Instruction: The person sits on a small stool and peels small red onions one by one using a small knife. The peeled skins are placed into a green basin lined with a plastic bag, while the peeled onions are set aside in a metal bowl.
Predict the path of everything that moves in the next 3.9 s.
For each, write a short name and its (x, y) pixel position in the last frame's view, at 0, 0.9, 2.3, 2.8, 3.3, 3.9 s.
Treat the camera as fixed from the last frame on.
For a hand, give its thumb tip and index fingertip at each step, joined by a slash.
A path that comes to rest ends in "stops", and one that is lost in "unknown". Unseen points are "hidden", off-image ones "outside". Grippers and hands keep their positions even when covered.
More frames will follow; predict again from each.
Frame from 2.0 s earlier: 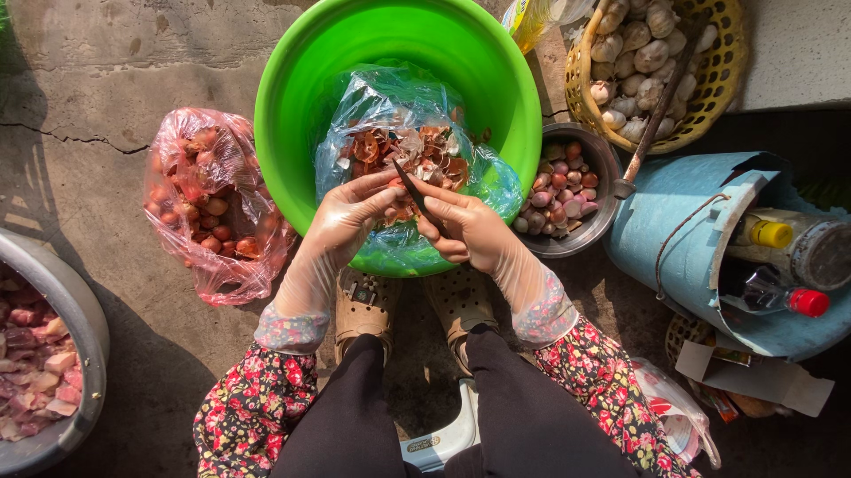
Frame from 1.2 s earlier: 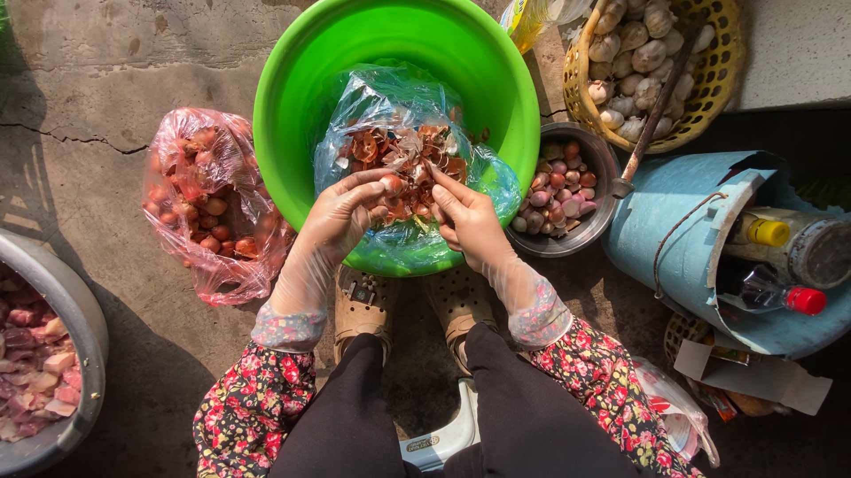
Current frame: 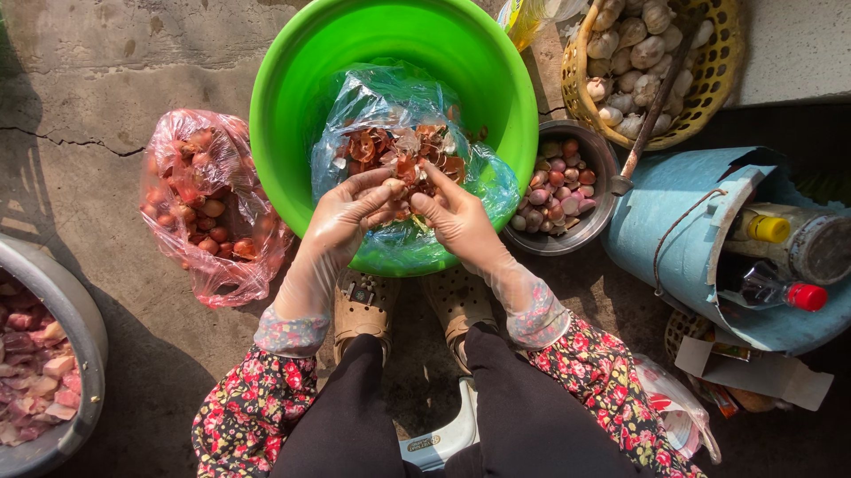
small paring knife: (424, 177) hidden hidden hidden (431, 162) (403, 182)
small red onion: hidden hidden hidden (230, 200) (407, 188) (390, 189)
small pale red onion: hidden hidden hidden (243, 216) (390, 210) (368, 197)
left hand: (383, 185)/(389, 173) (179, 197)/(182, 185) (224, 195)/(212, 189) (229, 202)/(225, 193) (393, 181)/(407, 184) (394, 195)/(386, 176)
right hand: (415, 199)/(422, 159) (563, 150)/(568, 140) (420, 185)/(417, 182) (420, 192)/(415, 189) (429, 183)/(415, 173) (414, 208)/(403, 176)

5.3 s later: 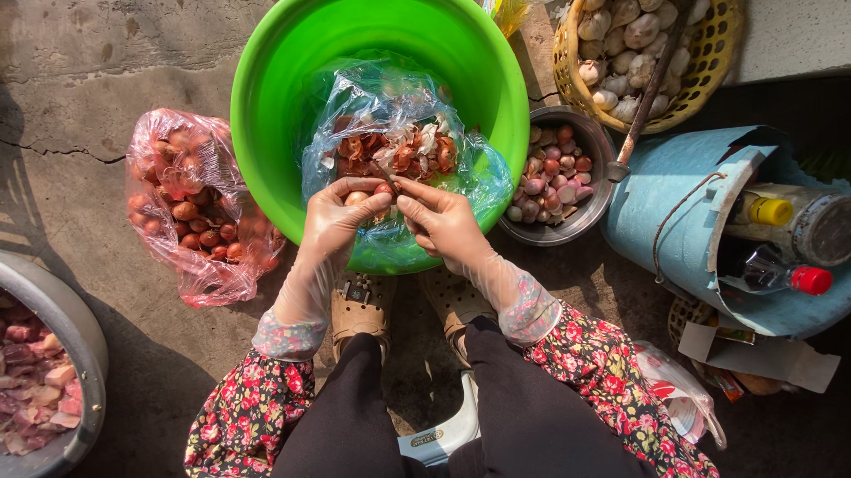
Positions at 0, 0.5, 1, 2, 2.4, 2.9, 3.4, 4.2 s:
small paring knife: (390, 181) (396, 173) (393, 182) (390, 180) (412, 165) (394, 183) (407, 174) (426, 160)
small red onion: (383, 193) (378, 184) (380, 188) (380, 188) (375, 184) (377, 187) (371, 178) (367, 181)
left hand: (382, 197)/(379, 182) (372, 187)/(376, 170) (368, 189)/(374, 180) (372, 192)/(378, 176) (371, 195)/(374, 172) (371, 197)/(376, 173) (364, 184)/(368, 170) (359, 185)/(361, 167)
right hand: (402, 203)/(393, 180) (410, 196)/(398, 170) (413, 200)/(393, 180) (412, 200)/(394, 177) (422, 185)/(410, 159) (415, 199)/(394, 177) (419, 191)/(407, 164) (428, 180)/(421, 154)

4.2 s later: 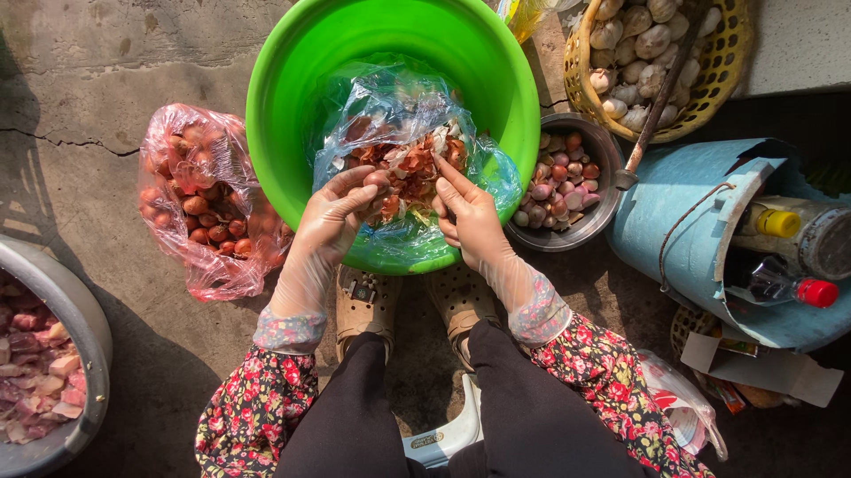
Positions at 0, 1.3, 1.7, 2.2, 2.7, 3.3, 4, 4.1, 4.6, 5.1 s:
small paring knife: (436, 163) (533, 167) (609, 144) (428, 174) (405, 175) (399, 183) (403, 182) (419, 183) (401, 180) (420, 174)
small pale red onion: hidden hidden (309, 154) (347, 167) (382, 179) (387, 192) (397, 198) (395, 194) (381, 187) (395, 192)
left hand: (369, 186)/(371, 168) (376, 203)/(384, 191) (303, 141)/(309, 136) (339, 125)/(361, 129) (384, 187)/(375, 167) (389, 199)/(384, 182) (397, 208)/(396, 188) (388, 207)/(391, 180) (378, 195)/(375, 174) (386, 195)/(392, 181)
right hand: (438, 183)/(431, 157) (496, 178)/(496, 178) (585, 164)/(603, 129) (440, 205)/(426, 183) (420, 200)/(412, 173) (412, 214)/(404, 181) (418, 199)/(406, 182) (429, 192)/(419, 176) (410, 206)/(402, 174) (433, 190)/(423, 170)

